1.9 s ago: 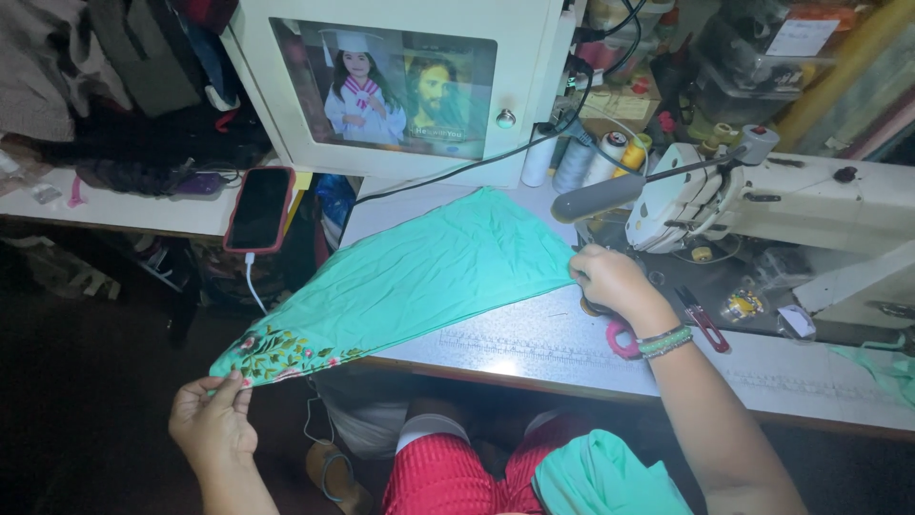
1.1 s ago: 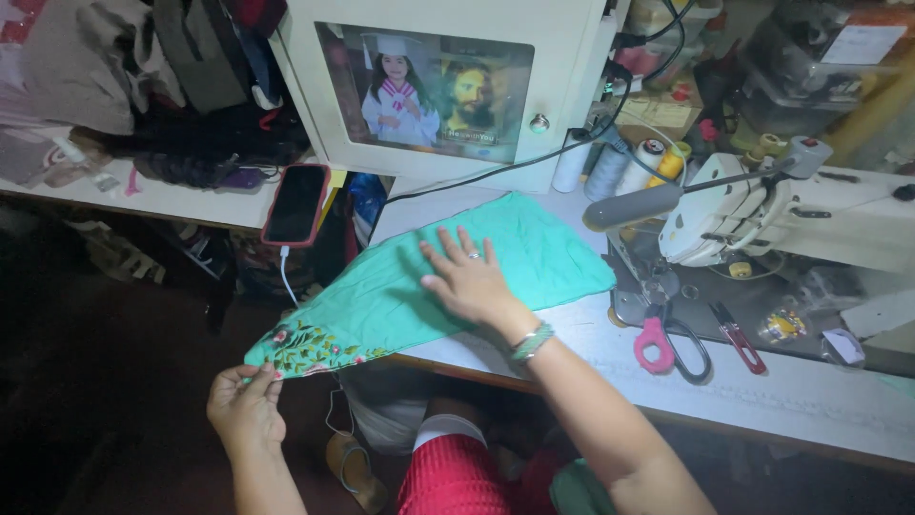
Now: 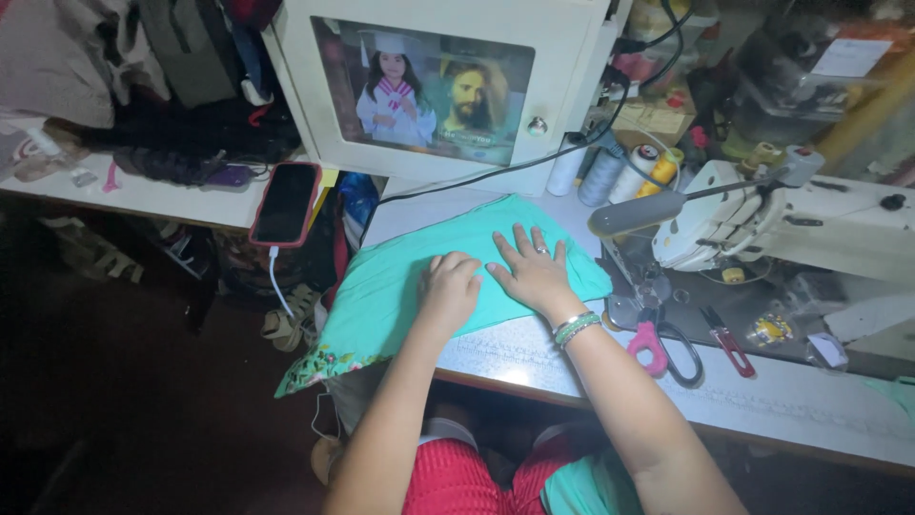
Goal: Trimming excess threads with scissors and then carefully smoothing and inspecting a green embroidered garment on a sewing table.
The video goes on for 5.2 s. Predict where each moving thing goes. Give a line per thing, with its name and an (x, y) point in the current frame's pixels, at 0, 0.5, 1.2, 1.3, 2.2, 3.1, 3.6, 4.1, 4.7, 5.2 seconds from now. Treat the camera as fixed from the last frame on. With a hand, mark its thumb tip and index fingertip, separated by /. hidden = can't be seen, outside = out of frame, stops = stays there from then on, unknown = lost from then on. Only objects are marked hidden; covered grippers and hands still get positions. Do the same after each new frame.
left hand: (477, 282)/(477, 268) (482, 289)/(480, 273) (487, 293)/(480, 272) (488, 294)/(481, 272) (488, 303)/(482, 274) (486, 305)/(483, 293) stops
right hand: (489, 264)/(495, 238) (546, 268)/(539, 256) (578, 318)/(582, 323) (560, 301)/(564, 308) (495, 284)/(503, 292) (492, 295)/(502, 303) (491, 278)/(499, 286) (489, 278)/(491, 283) (494, 282)/(493, 286) (500, 307)/(504, 308)

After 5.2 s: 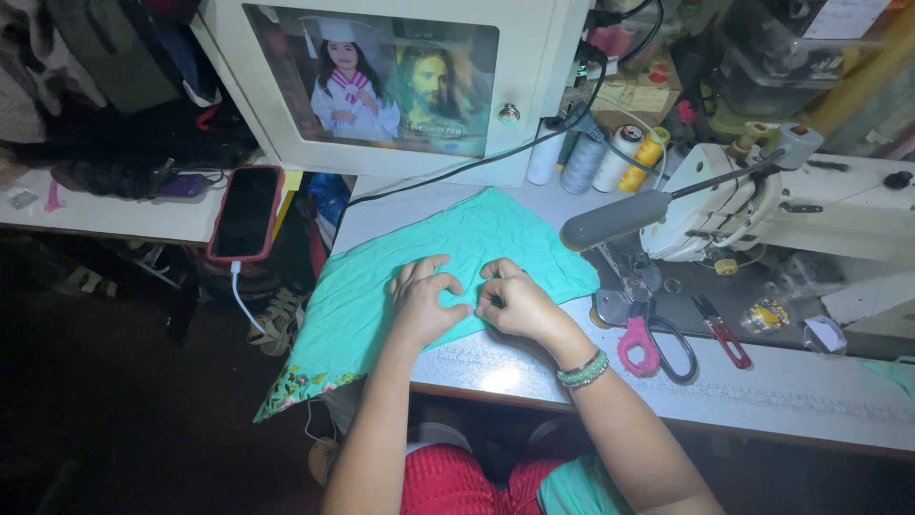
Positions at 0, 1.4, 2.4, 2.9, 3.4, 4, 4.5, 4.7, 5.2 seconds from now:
green embroidered garment: (426, 278) (427, 278) (427, 277) (427, 277) (427, 277) (430, 299) stops
left hand: (466, 310)/(461, 296) (464, 306)/(462, 297) (463, 308)/(460, 291) (465, 305)/(458, 278) (471, 305)/(458, 265) (457, 348)/(436, 292) (451, 333)/(435, 292) (449, 333)/(433, 287) (450, 323)/(434, 287)
right hand: (481, 310)/(485, 311) (469, 301)/(478, 303) (471, 299)/(477, 300) (483, 308)/(479, 296) (489, 314)/(475, 295) (507, 360)/(515, 311) (541, 344)/(565, 297) (565, 347)/(582, 311) (567, 337)/(575, 326)

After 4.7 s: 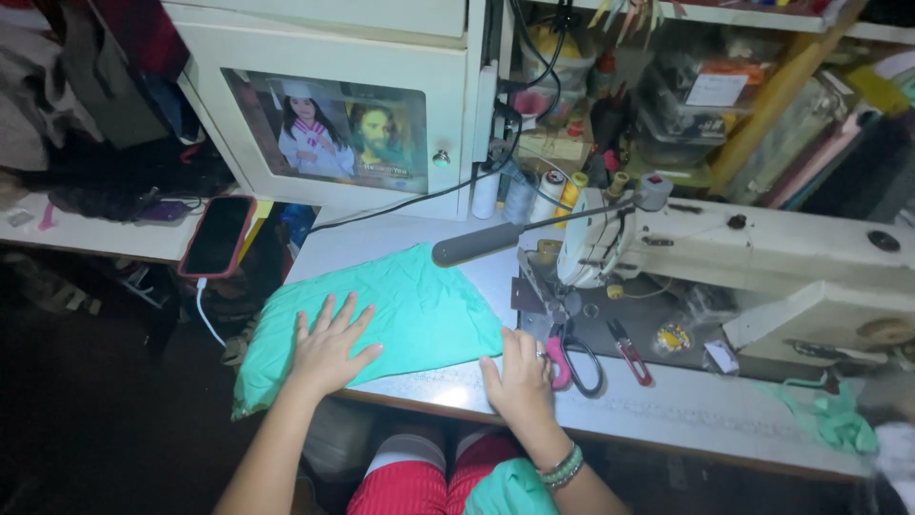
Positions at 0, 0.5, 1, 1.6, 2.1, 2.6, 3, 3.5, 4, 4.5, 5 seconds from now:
green embroidered garment: (372, 319) (373, 315) (362, 317) (368, 314) (369, 299) (369, 305) stops
left hand: (381, 347)/(373, 306) (385, 338)/(375, 306) (466, 307)/(471, 303) (453, 287)/(460, 286) (484, 340)/(480, 327) (484, 312)/(489, 316) (479, 303)/(489, 307) (476, 305)/(485, 296) (475, 313)/(483, 302) (481, 321)/(486, 307) (484, 319)/(490, 305)
right hand: (483, 362)/(502, 331) (489, 354)/(497, 344) (488, 342)/(490, 341) (492, 339)/(498, 339) (496, 307)/(491, 309) (521, 323)/(518, 323) (523, 330)/(519, 326) (524, 324)/(524, 321) (505, 340)/(501, 326) (501, 320)/(499, 312) (494, 323)/(490, 303)

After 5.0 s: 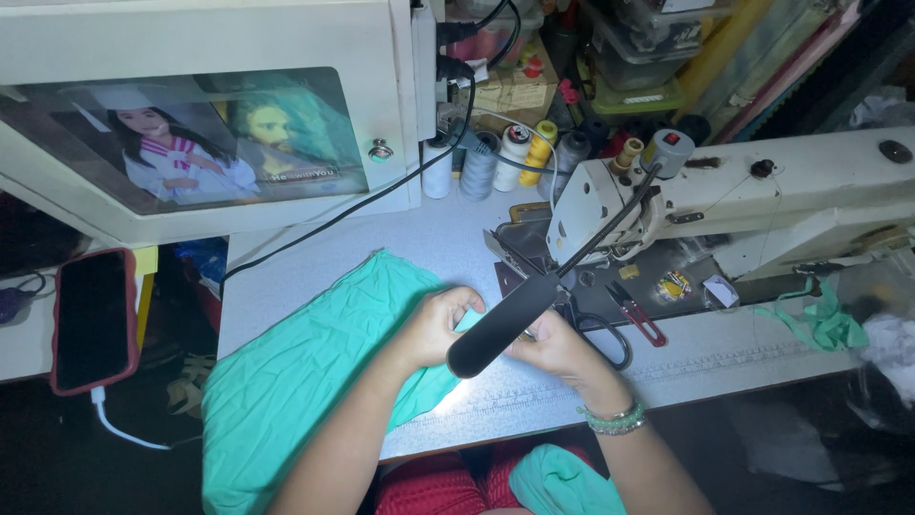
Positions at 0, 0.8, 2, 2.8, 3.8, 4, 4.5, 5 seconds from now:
green embroidered garment: (337, 368) (337, 366) (335, 369) (362, 394) (374, 387) (368, 386) stops
left hand: (481, 333)/(483, 314) (483, 335)/(493, 301) (471, 324)/(478, 270) (493, 402)/(503, 366) (542, 425)/(526, 394) (537, 426)/(524, 400) stops
right hand: (496, 340)/(484, 313) (476, 322)/(469, 308) (494, 326)/(489, 321) (543, 391)/(532, 392) (542, 359)/(531, 361) (504, 351)/(507, 347) (499, 339)/(478, 336) (495, 324)/(487, 328)

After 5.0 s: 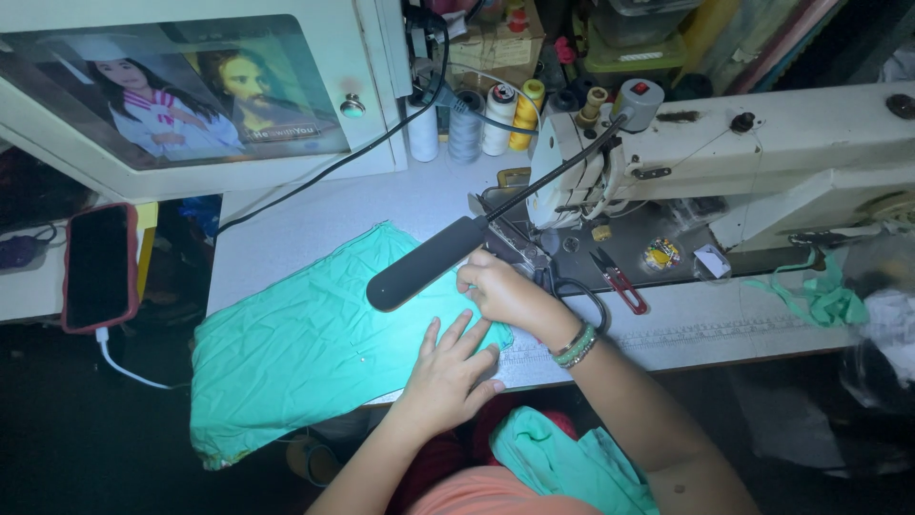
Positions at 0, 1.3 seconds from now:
left hand: (500, 387)/(492, 360) (480, 345)/(495, 341)
right hand: (472, 288)/(464, 291) (690, 258)/(685, 249)

